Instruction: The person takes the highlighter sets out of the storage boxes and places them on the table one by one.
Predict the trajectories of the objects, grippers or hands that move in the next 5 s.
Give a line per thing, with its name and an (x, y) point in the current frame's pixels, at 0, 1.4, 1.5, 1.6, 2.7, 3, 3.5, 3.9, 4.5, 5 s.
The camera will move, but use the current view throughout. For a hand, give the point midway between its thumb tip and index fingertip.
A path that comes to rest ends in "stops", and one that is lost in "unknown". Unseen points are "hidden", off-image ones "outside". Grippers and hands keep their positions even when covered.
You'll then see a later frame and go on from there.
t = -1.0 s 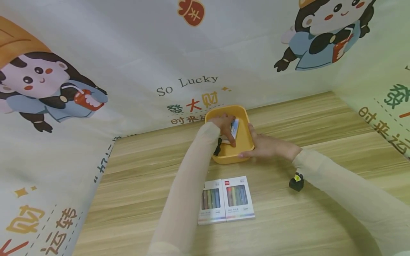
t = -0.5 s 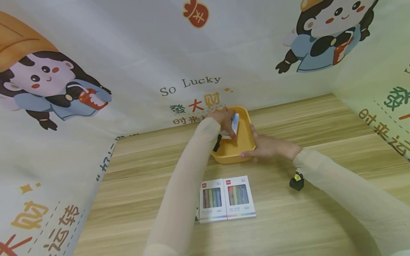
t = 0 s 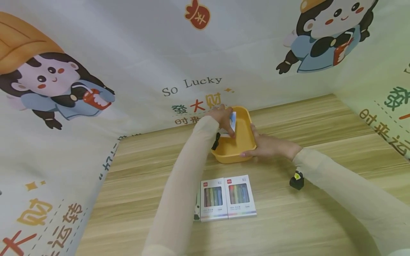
blue and white highlighter set box: (227, 124) (210, 122) (208, 122) (207, 123) (195, 127) (191, 129) (186, 131) (184, 132) (177, 137) (171, 142)
left hand: (227, 124) (211, 121) (210, 121) (210, 121) (197, 125) unknown

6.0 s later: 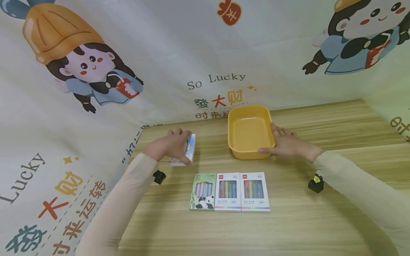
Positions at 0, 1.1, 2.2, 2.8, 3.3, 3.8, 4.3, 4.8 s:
blue and white highlighter set box: (183, 150) (176, 165) (175, 182) (175, 188) (176, 190) (178, 191) stops
left hand: (189, 146) (182, 161) (182, 177) (182, 182) (183, 185) stops

